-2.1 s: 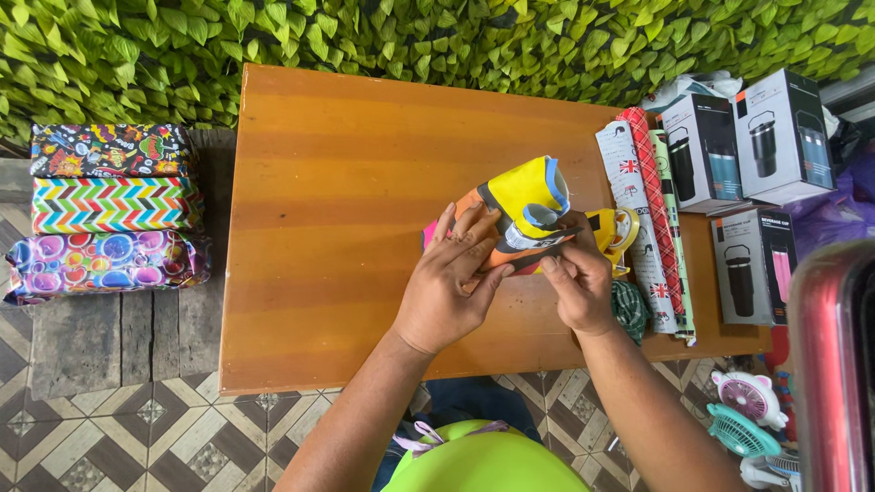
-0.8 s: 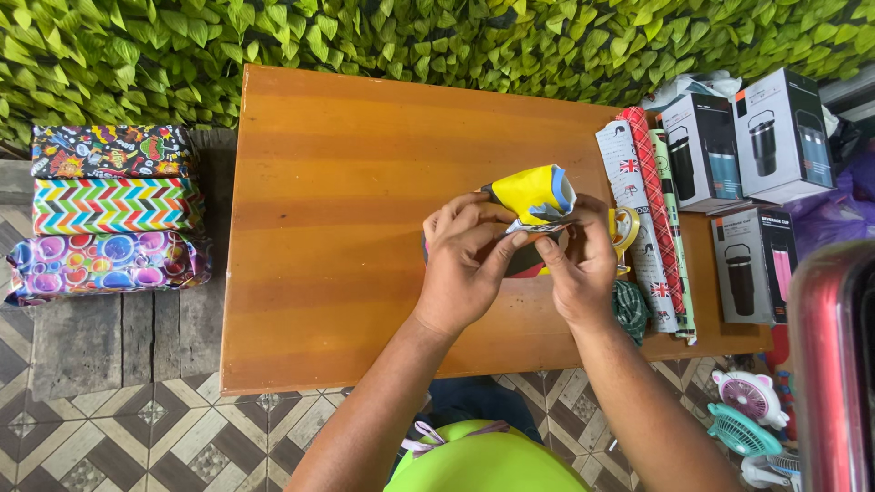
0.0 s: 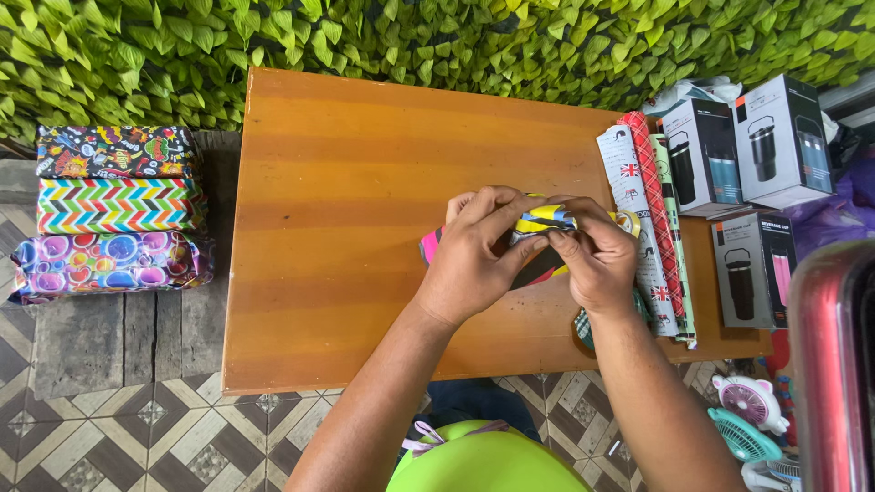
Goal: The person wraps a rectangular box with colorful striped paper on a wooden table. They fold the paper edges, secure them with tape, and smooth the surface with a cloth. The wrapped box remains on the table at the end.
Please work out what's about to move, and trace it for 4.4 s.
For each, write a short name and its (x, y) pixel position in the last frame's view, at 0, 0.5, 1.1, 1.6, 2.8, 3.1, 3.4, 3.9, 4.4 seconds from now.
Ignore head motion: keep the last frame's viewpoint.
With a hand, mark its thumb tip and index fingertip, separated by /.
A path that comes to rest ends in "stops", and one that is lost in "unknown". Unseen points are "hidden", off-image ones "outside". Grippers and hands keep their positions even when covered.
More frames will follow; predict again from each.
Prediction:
box wrapped in colorful striped paper: (503, 243) (497, 247) (496, 248) (492, 252) (493, 247) (496, 238) (496, 199) (476, 229) (449, 221)
left hand: (541, 245)/(537, 206) (540, 232)/(541, 216) (535, 225)/(509, 210) (530, 262)/(531, 231) (509, 222)/(512, 210) (522, 224)/(520, 206) (532, 238)/(539, 211) (491, 340)/(497, 315) (479, 320)/(467, 316)
right hand: (552, 233)/(550, 213) (554, 231)/(553, 214) (555, 229)/(544, 232) (560, 230)/(543, 234) (532, 228)/(531, 227) (534, 212)/(541, 212) (568, 216)/(566, 214) (517, 327)/(515, 314) (490, 308)/(498, 296)

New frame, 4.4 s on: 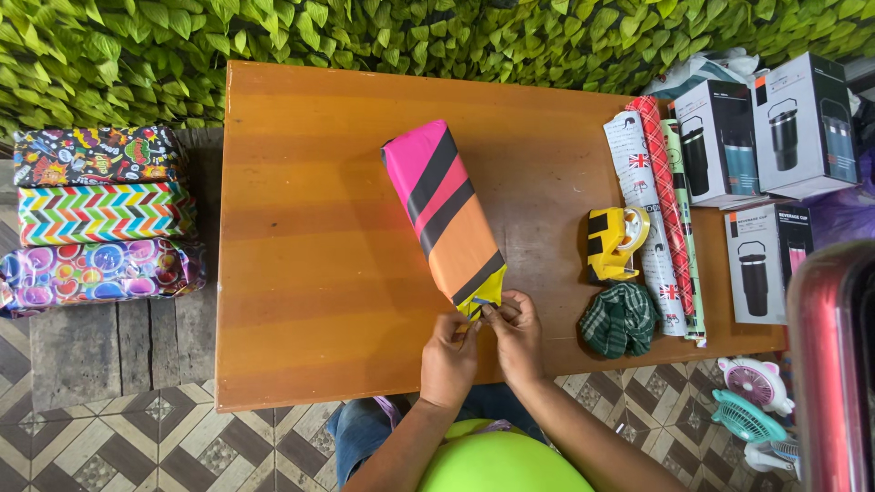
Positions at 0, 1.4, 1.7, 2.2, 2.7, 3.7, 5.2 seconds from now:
left hand: (477, 322)/(464, 317) (468, 314)/(472, 321) (467, 318)/(470, 325) (468, 318)/(470, 322) (466, 316)/(468, 321) (465, 311)/(470, 315) (481, 309)/(486, 314)
right hand: (489, 308)/(497, 294) (653, 276)/(646, 271) (630, 259)/(629, 261) (645, 255)/(635, 260) (648, 265)/(646, 264) (612, 268)/(606, 274) (508, 302)/(503, 315)

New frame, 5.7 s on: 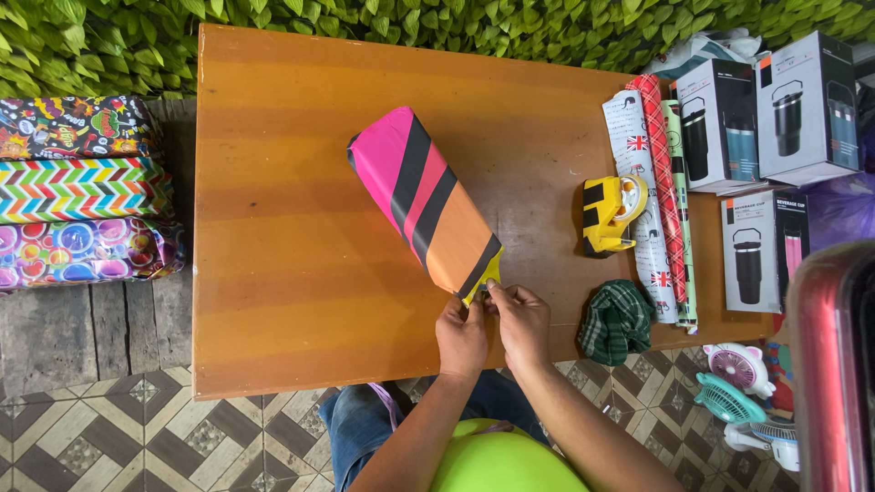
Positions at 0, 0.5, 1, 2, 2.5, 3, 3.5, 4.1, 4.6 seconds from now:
left hand: (479, 300)/(483, 299) (476, 293)/(483, 289) (475, 291)/(483, 293) (468, 294)/(474, 302) (465, 296)/(469, 295) (466, 299)/(468, 297) (467, 301)/(467, 304) (460, 303)/(454, 305) (410, 254)/(394, 250)
right hand: (494, 283)/(493, 303) (485, 278)/(488, 296) (493, 277)/(491, 296) (492, 294)/(479, 297) (494, 316)/(495, 297) (490, 304)/(485, 291) (488, 305)/(480, 290) (516, 291)/(518, 274) (488, 280)/(480, 285)

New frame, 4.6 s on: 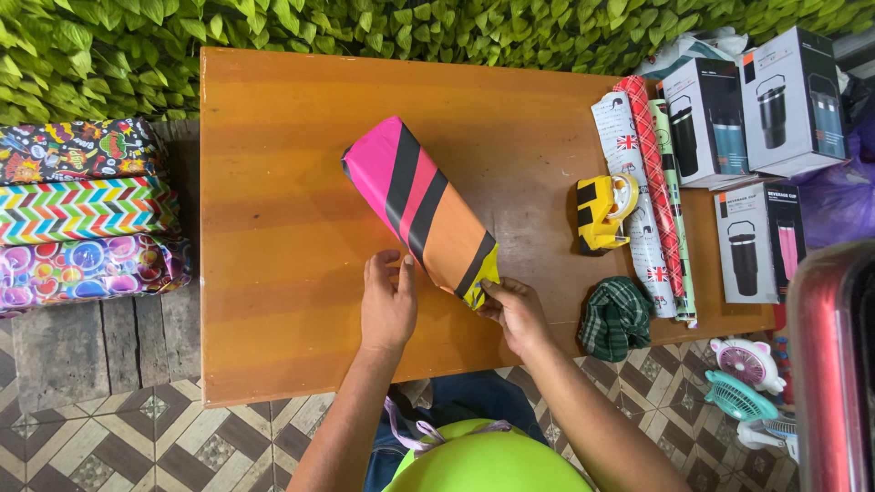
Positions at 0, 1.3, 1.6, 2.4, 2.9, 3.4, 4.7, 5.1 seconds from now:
box wrapped in colorful striped paper: (421, 209) (478, 219) (458, 221) (460, 232) (467, 245) (470, 256) stops
green plaid cloth: (615, 317) (615, 317) (615, 317) (591, 309) (430, 301) (444, 284) (467, 259) (429, 306)
left hand: (409, 258)/(395, 255) (411, 259)/(393, 245) (461, 298)/(433, 280) (480, 325)/(429, 261) (467, 328)/(440, 276) (464, 326)/(418, 273) (470, 333)/(401, 281) (456, 338)/(404, 289)
right hand: (488, 282)/(480, 287) (512, 238)/(490, 238) (493, 256)/(485, 242) (582, 321)/(591, 304) (449, 334)/(441, 306) (453, 306)/(439, 267) (454, 273)/(450, 233) (418, 328)/(405, 288)

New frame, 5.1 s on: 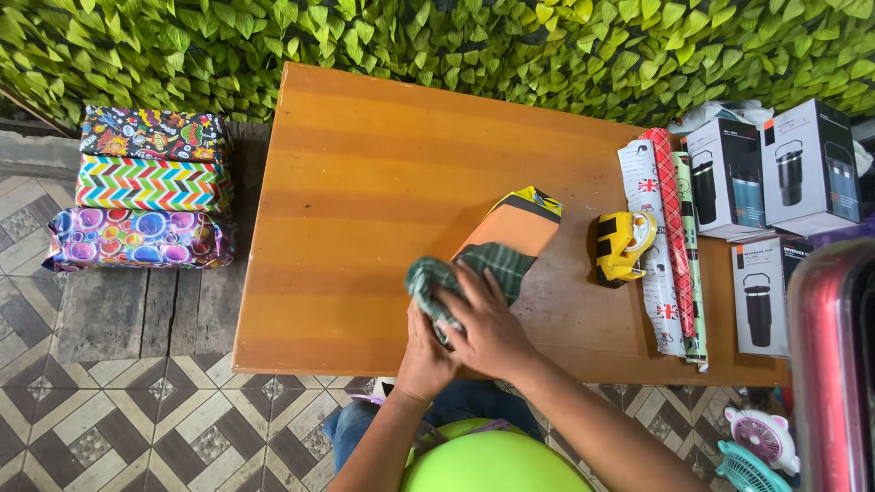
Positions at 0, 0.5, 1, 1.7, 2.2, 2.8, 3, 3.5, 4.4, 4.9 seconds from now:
box wrapped in colorful striped paper: (495, 262) (492, 263) (490, 262) (481, 260) (477, 265) (483, 265) (482, 269) (484, 262) (468, 245) (469, 251)
green plaid cloth: (465, 280) (506, 241) (518, 221) (548, 234) (473, 267) (468, 262) (468, 262) (547, 289) (433, 268) (560, 228)
left hand: (473, 344)/(431, 289) (486, 346)/(418, 285) (478, 338)/(416, 283) (473, 329)/(405, 274) (428, 293)/(385, 269) (430, 296)/(398, 271) (429, 297)/(398, 272) (457, 324)/(401, 274) (418, 288)/(393, 265) (454, 328)/(405, 265)
right hand: (441, 323)/(435, 284) (487, 273)/(493, 238) (495, 254)/(503, 221) (546, 250)/(557, 224) (460, 294)/(466, 261) (455, 299)/(457, 258) (461, 292)/(459, 256) (546, 308)/(555, 282) (444, 293)/(431, 259) (565, 226)/(568, 214)

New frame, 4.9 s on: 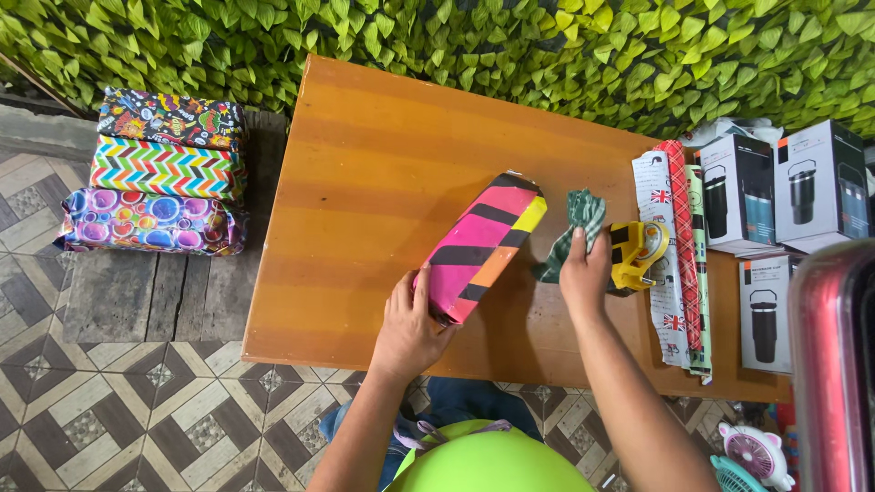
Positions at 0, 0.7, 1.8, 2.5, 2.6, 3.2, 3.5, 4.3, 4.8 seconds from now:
box wrapped in colorful striped paper: (481, 249) (472, 248) (459, 231) (467, 238) (467, 238) (473, 234) (457, 246) stops
green plaid cloth: (576, 230) (490, 211) (496, 320) (583, 300) stops
left hand: (462, 324)/(417, 260) (440, 294)/(415, 265) (462, 304)/(422, 274) (474, 313)/(431, 285) (474, 313)/(433, 285) (463, 311)/(437, 282) (446, 306)/(424, 277) (400, 289)/(372, 259) (390, 297)/(373, 268)
right hand: (575, 229)/(579, 218) (493, 235)/(490, 204) (497, 324)/(493, 302) (507, 289)/(503, 275) (493, 284)/(489, 273) (493, 304)/(522, 251) (499, 316)/(519, 249) (553, 292)/(576, 263) (537, 295)/(548, 266)

